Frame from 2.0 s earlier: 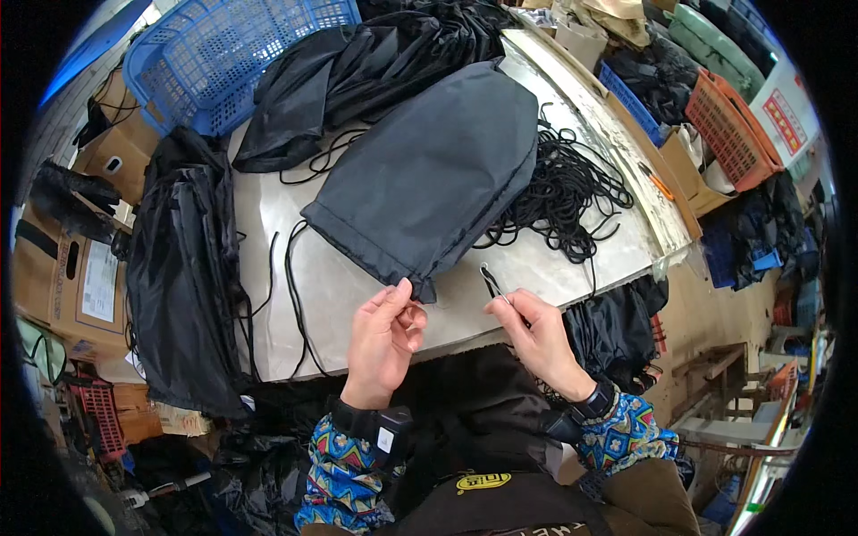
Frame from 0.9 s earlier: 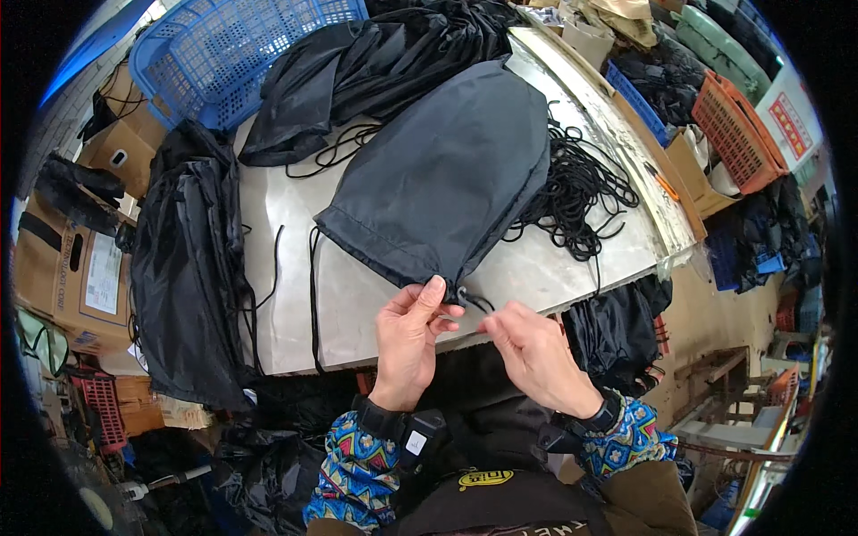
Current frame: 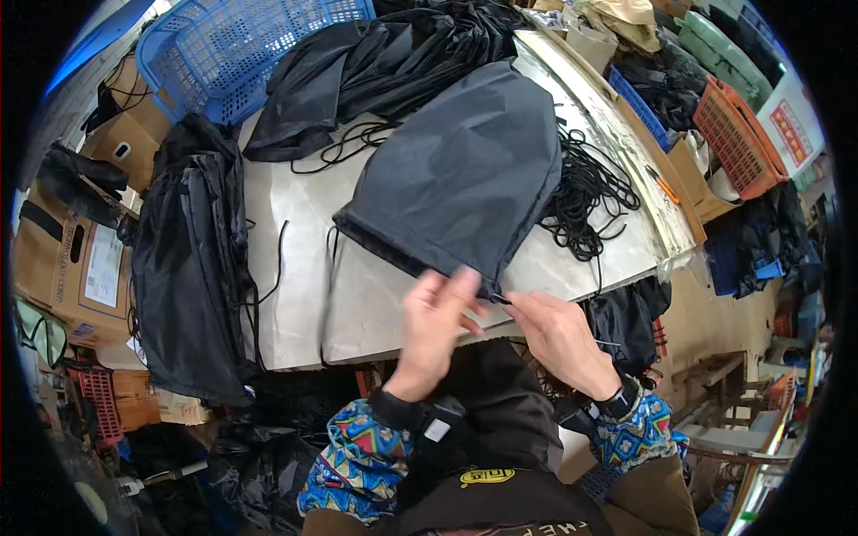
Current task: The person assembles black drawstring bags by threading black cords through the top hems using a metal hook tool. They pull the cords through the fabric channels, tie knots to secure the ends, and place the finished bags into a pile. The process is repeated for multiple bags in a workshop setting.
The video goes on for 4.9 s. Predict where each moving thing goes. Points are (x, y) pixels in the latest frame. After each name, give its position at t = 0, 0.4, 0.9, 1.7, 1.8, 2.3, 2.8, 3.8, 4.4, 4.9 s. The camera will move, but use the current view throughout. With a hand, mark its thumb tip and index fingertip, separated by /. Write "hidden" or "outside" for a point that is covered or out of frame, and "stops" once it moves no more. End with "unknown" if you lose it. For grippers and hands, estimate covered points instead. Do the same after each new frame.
black drawstring bag: (459, 177) (442, 174) (469, 182) (495, 147) (497, 146) (516, 148) (514, 155) (516, 158) (493, 161) (494, 166)
metal hook tool: (603, 343) (560, 357) (504, 372) stops
orange thread snips: (664, 186) (664, 186) (664, 186) (663, 182) (663, 178) (561, 253) (558, 244) (552, 241) (571, 279) (550, 289)
black cord: (328, 288) (324, 285) (338, 281) (390, 221) (392, 217) (398, 241) (392, 251) (394, 245) (378, 252) (375, 250)
left hand: (470, 272)/(472, 288) (426, 261)/(437, 268) (425, 269)/(434, 276) (454, 223)/(460, 228) (459, 214)/(467, 221) (457, 217)/(472, 221) (447, 227)/(462, 232) (436, 229)/(451, 235) (453, 250)/(461, 256) (459, 256)/(465, 261)
right hand: (521, 316)/(515, 298) (502, 361)/(491, 335) (484, 323)/(486, 312) (674, 200)/(671, 184) (669, 194)/(669, 181) (521, 301)/(528, 283) (511, 288)/(514, 276) (495, 286)/(506, 274) (542, 291)/(543, 295) (523, 322)/(536, 304)

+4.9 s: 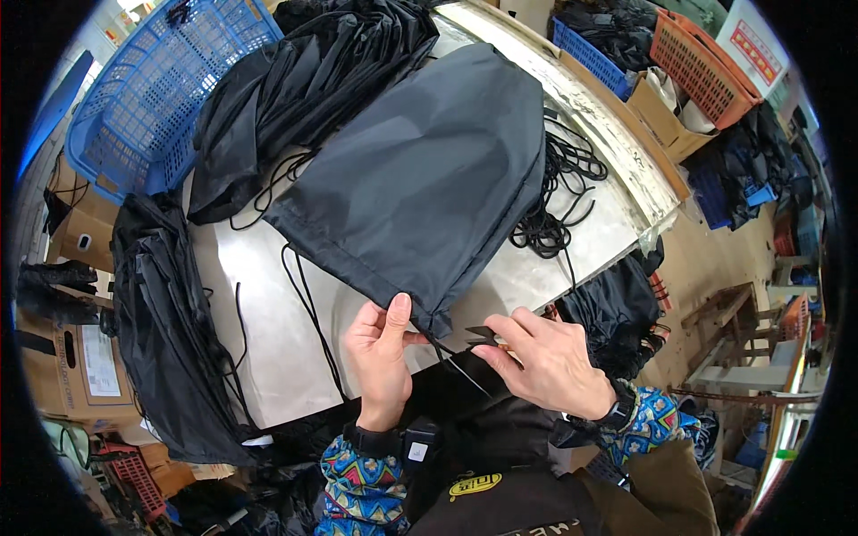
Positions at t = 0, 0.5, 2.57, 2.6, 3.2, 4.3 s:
black drawstring bag: (418, 181) (415, 182) (372, 117) (377, 128) (452, 205) (372, 201)
orange thread snips: (491, 338) (462, 338) (641, 197) stops
black cord: (311, 311) (310, 311) (290, 363) (291, 358) (501, 352) (293, 333)
left hand: (400, 294)/(411, 295) (400, 295)/(410, 296) (385, 311)/(388, 312) (388, 314)/(391, 311) (406, 353)/(421, 330) (426, 356)/(432, 351)
right hand: (486, 350)/(497, 328) (468, 345)/(486, 340) (573, 279)/(571, 198) (637, 245)/(638, 134) (640, 236)/(606, 231) (449, 348)/(448, 343)

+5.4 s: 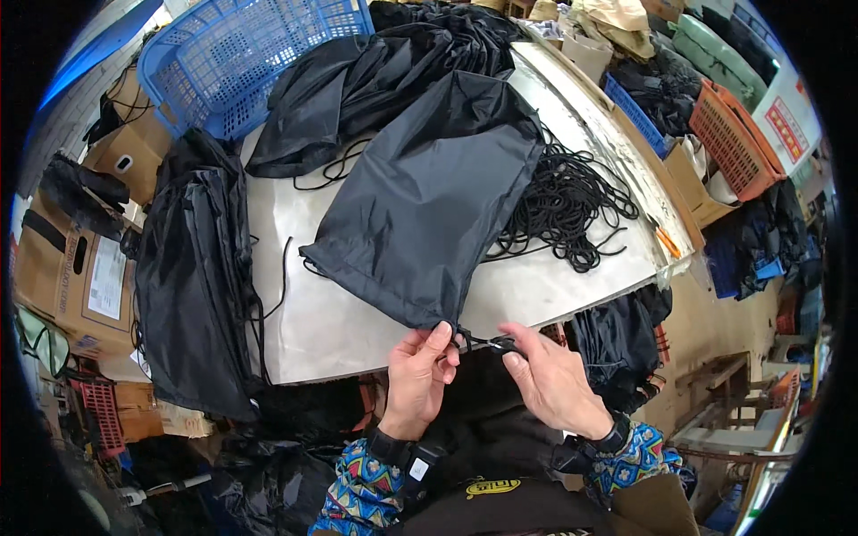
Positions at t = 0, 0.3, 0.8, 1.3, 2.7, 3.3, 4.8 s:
black drawstring bag: (422, 201) (427, 200) (404, 186) (440, 214) (575, 250) (330, 191) (406, 224)
metal hook tool: (516, 350) (598, 387) (627, 342) hidden hidden hidden (568, 335)
black cord: (472, 340) (476, 338) (475, 325) (535, 336) (708, 389) (483, 260) (298, 304)
left hand: (440, 326)/(447, 330) (448, 326)/(449, 328) (409, 307)/(410, 323) (451, 305)/(462, 334) (472, 335)/(450, 332) (305, 294)/(297, 288) (291, 288)/(306, 283)
right hand: (511, 357)/(510, 329) (505, 365)/(495, 346) (552, 346)/(542, 331) (550, 355)/(543, 342) unknown

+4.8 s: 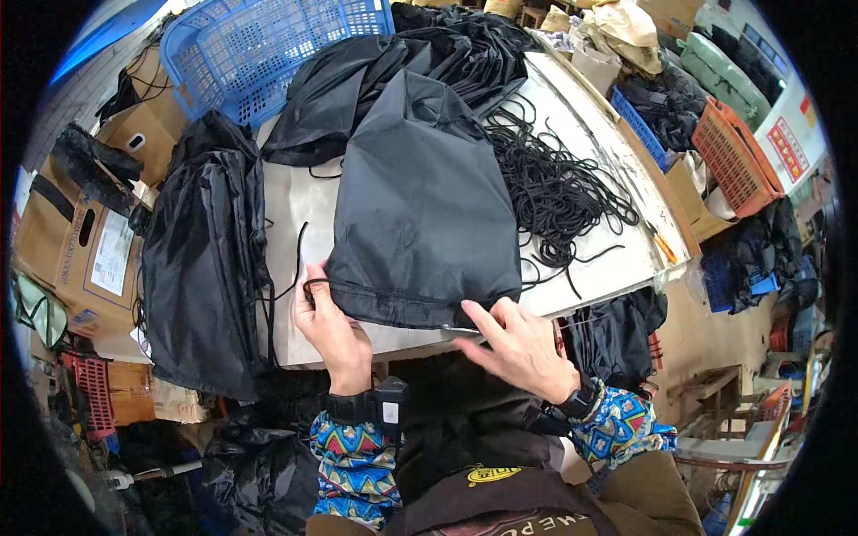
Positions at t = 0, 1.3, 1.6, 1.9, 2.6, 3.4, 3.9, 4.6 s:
black drawstring bag: (422, 214) (440, 264) (345, 242) (185, 283) (204, 211) (202, 263) stops
metal hook tool: (570, 324) (504, 412) hidden hidden hidden hidden (566, 328) (573, 369)
black cord: hidden hidden hidden hidden hidden (549, 290) (461, 346) (509, 298)
left hand: (306, 270)/(322, 266) (406, 223)/(389, 202) (276, 285)/(267, 285) (136, 287)/(118, 269) (236, 196)/(233, 187) (462, 348)/(481, 319) (121, 423)/(117, 397) (471, 351)/(480, 345)
right hand: (480, 330)/(480, 301) (516, 400)/(496, 383) (492, 415)/(478, 379) (492, 397)/(482, 367) (491, 373)/(487, 371) (520, 379)/(526, 372) (571, 350)/(554, 345) (530, 360)/(524, 347)

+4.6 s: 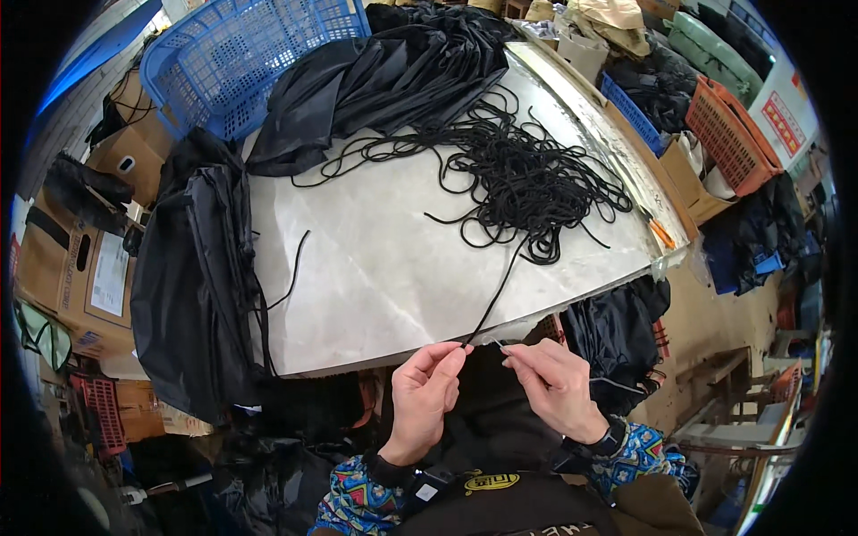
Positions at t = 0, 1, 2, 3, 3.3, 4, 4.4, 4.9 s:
black drawstring bag: (328, 96) (328, 96) (328, 96) (364, 181) (388, 244) (461, 192) (465, 238) (433, 200)
metal hook tool: (563, 368) (480, 362) (513, 365) (525, 316) (518, 323) (579, 301) (508, 370) (516, 356)
black cord: (493, 297) (493, 304) (467, 284) (491, 297) (489, 294) hidden hidden hidden
left hand: (455, 355)/(465, 348) (453, 357)/(463, 345) (463, 231)/(455, 234) (435, 253)/(422, 242) (465, 329)/(474, 320) (393, 330)/(392, 315) (467, 324)/(473, 294) (440, 235)/(438, 207)
right hand: (517, 361)/(510, 348) (501, 372)/(492, 355) (519, 358)/(517, 361) (528, 334)/(531, 310) (503, 348)/(510, 301) (568, 320)/(569, 268) (524, 374)/(504, 317) (526, 368)/(520, 316)

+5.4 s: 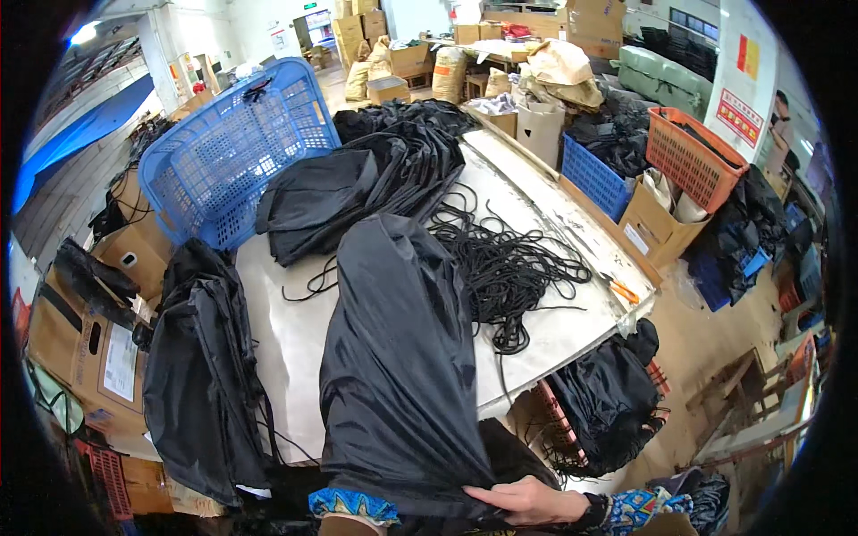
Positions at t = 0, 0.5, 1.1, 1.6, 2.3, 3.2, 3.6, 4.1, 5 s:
black drawstring bag: (399, 362) (377, 360) (408, 369) (415, 355) (452, 382) (396, 302) (386, 301) (394, 302) (393, 319)
metal hook tool: hidden hidden (486, 330) (586, 294) (586, 302) (512, 353) (460, 386) (486, 393) (472, 392)
black cord: hidden hidden (613, 500) (564, 353) (587, 294) (513, 352) (512, 367) stops
left hand: (405, 428)/(407, 403) (378, 381)/(378, 357) (376, 342)/(375, 319) (357, 420)/(365, 399) (484, 374)/(482, 334) (390, 372)/(384, 333) (373, 397)/(379, 392) (426, 382)/(432, 389) (438, 402)/(438, 408)
right hand: (501, 513)/(461, 487) (510, 429)/(496, 405) (483, 334)/(502, 298) (572, 287)/(574, 298) (568, 303)/(569, 311) (507, 374)/(509, 365) (454, 405)/(457, 374) (472, 413)/(471, 402) (462, 406)/(457, 400)

